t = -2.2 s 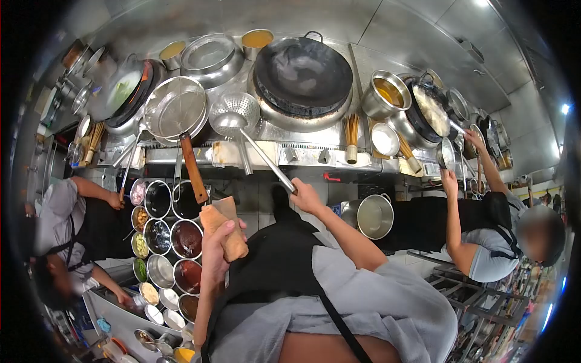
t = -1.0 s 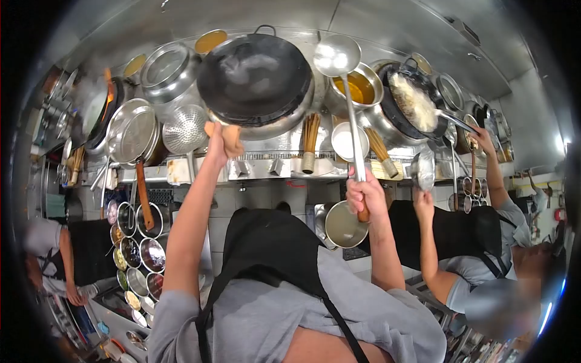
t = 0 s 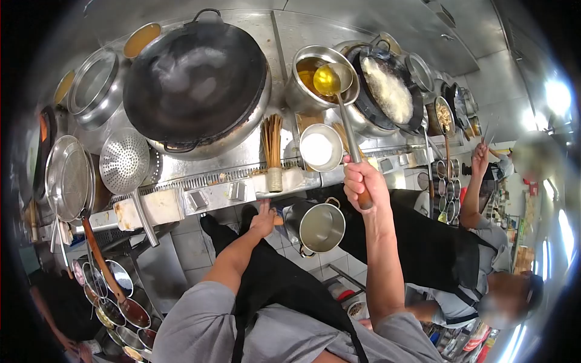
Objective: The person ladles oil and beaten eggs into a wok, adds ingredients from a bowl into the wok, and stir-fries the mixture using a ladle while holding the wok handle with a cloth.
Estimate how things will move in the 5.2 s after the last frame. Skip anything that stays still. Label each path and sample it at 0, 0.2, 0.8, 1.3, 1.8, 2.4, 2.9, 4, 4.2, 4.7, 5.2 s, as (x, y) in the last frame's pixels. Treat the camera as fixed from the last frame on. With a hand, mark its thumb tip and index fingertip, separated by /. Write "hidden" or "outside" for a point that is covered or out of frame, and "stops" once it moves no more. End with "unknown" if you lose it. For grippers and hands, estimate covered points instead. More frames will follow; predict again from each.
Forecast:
long-handled steel ladle: (346, 123) (353, 126) (300, 157) (219, 95) (193, 140) (198, 145) (232, 86) (358, 157) (366, 137) (262, 98) (171, 197)
folded orange cloth: (275, 220) (272, 219) (239, 273) (183, 324) (144, 301) (96, 320) hidden hidden hidden hidden hidden
left hand: (270, 218)/(271, 211) (267, 219)/(270, 211) (251, 275)/(233, 258) (187, 326)/(185, 298) (147, 299)/(155, 286) (98, 323)/(88, 295) unknown
right hand: (353, 164)/(349, 161) (369, 166)/(364, 160) (341, 210)/(334, 206) (234, 140)/(234, 135) (216, 173)/(222, 176) (212, 188)/(214, 186) (250, 129)/(256, 128) (372, 184)/(367, 183) (365, 175)/(364, 174) (279, 139)/(282, 143) (197, 210)/(187, 216)

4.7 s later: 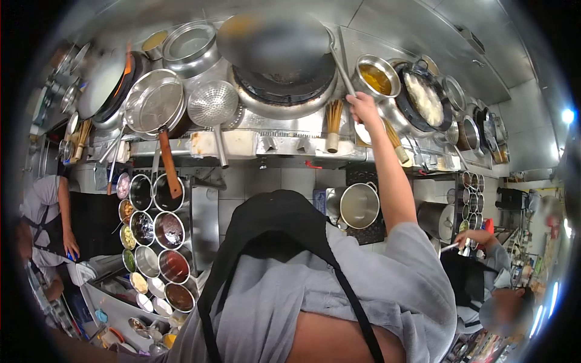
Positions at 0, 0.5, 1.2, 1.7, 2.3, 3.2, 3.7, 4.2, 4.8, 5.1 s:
long-handled steel ladle: (341, 71) (284, 99) (382, 94) (340, 88) (326, 69) (389, 99) (320, 96) (318, 79) (297, 80) (309, 74)
left hand: (190, 261)/(184, 259) (173, 267)/(169, 264) (181, 249)/(177, 245) (179, 265)/(175, 262) (178, 275)/(173, 272) (178, 264)/(174, 259) (181, 279)/(177, 276) (182, 280)/(179, 277) (181, 276)/(178, 273) (180, 273)/(176, 269)
right hand: (348, 97)/(349, 101) (298, 112)/(291, 113) (384, 120)/(381, 119) (365, 134)/(368, 130) (332, 94)/(336, 99) (399, 115)/(389, 114) (345, 113)/(336, 114) (339, 126)/(338, 119) (317, 109)/(320, 102) (318, 107)/(325, 104)

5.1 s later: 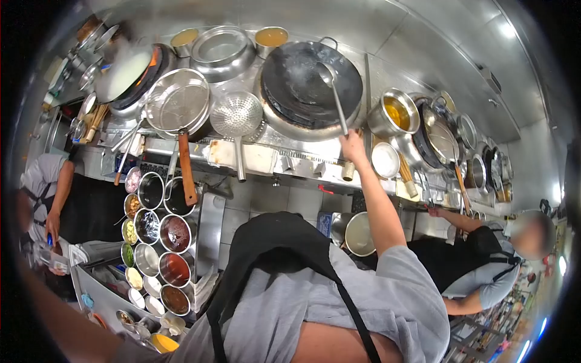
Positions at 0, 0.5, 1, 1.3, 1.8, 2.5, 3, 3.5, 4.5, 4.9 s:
long-handled steel ladle: (337, 102) (348, 100) (342, 119) (401, 120) (417, 137) (326, 115) (396, 123) (402, 144) (330, 118) (374, 124)
folded orange cloth: hidden hidden hidden hidden hidden (29, 180) (252, 207) (294, 206) (288, 203) (297, 200)
left hand: (184, 279)/(181, 275) (186, 271)/(183, 267) (191, 259)/(188, 254) (202, 240)/(199, 235) (204, 239)/(202, 233) unknown
right hand: (341, 135)/(348, 133) (349, 129)/(354, 128) (365, 144)/(360, 141) (415, 157)/(412, 153) (410, 170)/(410, 172) (329, 138)/(326, 139) (400, 150)/(399, 150) (386, 164)/(385, 165) (333, 149)/(330, 148) (389, 158)/(388, 155)

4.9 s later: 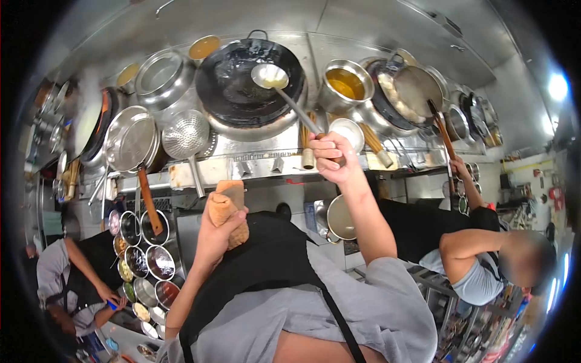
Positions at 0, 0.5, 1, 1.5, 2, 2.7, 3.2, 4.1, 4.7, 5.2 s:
long-handled steel ladle: (295, 107) (364, 109) (307, 81) (253, 114) (361, 102) (298, 78) (255, 112) (357, 97) (273, 111) (332, 104)
folded orange cloth: (229, 211) (214, 206) (213, 208) (204, 219) (214, 209) (202, 203) (205, 227) (314, 167) (288, 193) (223, 258)
left hand: (243, 213)/(231, 195) (223, 207)/(220, 192) (221, 206)/(219, 193) (209, 213)/(209, 205) (222, 204)/(218, 193) (206, 200)/(207, 185) (204, 223)/(211, 215) (319, 165)/(311, 157) (296, 191)/(292, 183) (225, 252)/(226, 252)
right hand: (325, 138)/(320, 136) (369, 144)/(369, 144) (321, 114)/(319, 113) (282, 131)/(277, 129) (369, 139)/(365, 135) (309, 109)/(310, 109) (290, 128)/(281, 129) (369, 149)/(367, 141) (291, 140)/(287, 141) (365, 141)/(357, 137)

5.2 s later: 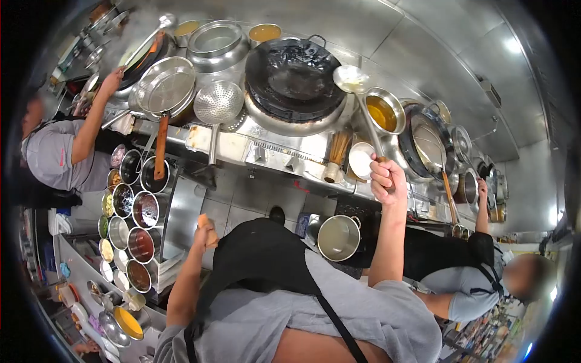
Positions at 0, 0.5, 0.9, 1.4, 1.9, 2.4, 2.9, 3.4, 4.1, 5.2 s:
long-handled steel ladle: (367, 120) (389, 125) (319, 95) (361, 124) (393, 135) (315, 101) (156, 244) (140, 319) (135, 321) (132, 327)
folded orange cloth: (207, 231) (200, 237) (205, 231) (216, 224) (227, 210) (198, 264) (203, 334) (177, 350) outside outside
steel bowl for diced meat: hidden hidden (154, 361) (154, 361) (154, 361) (154, 361) (154, 361) outside outside outside
left hand: (212, 225)/(212, 226) (205, 233)/(206, 233) (210, 227)/(209, 225) (221, 221)/(222, 220) (232, 205)/(233, 205) (198, 257)/(203, 254) (196, 333)/(197, 329) (175, 351)/(176, 357) (178, 362)/outside (152, 362)/outside
right hand: (384, 163)/(378, 157) (386, 167)/(388, 168) (317, 124)/(321, 123) (377, 162)/(370, 157) (382, 170)/(383, 166) (330, 142)/(323, 140) (205, 270)/(200, 270) (155, 333)/(155, 330) (153, 341)/(152, 340) (143, 343)/(143, 349)

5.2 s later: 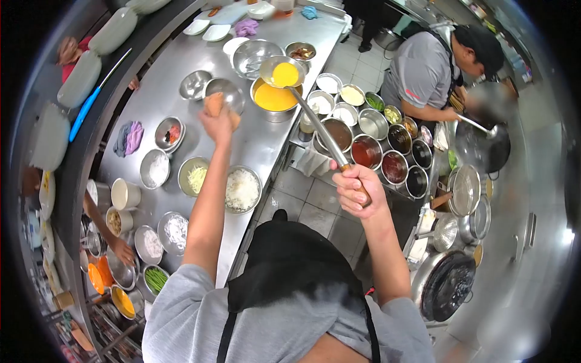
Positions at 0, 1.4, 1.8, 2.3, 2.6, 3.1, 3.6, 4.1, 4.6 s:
long-handled steel ladle: (318, 125) (436, 311) (435, 300) (430, 296) (430, 296) (430, 296) (430, 296) (430, 296) (431, 302)
folded orange cloth: (221, 110) (465, 291) (460, 279) (427, 238) (275, 237) (267, 236) (427, 244) (461, 243) (460, 250)
steel bowl for diced meat: (223, 97) (475, 298) (471, 284) (454, 250) (306, 234) (231, 236) hidden hidden hidden
left hand: (224, 106)/(208, 110) (466, 286)/(471, 287) (461, 274)/(466, 276) (433, 242)/(431, 233) (282, 232)/(282, 233) (267, 222)/(271, 233) (431, 248)/(429, 244) (463, 250)/(458, 253) (462, 257)/(456, 259)
right hand: (349, 171)/(340, 167) (422, 321)/(421, 322) (425, 307)/(425, 312) (369, 292)/(366, 291) (365, 291)/(363, 292) (366, 289)/(364, 290) (378, 284)/(375, 282) (430, 299)/(434, 307) (424, 313)/(420, 315)

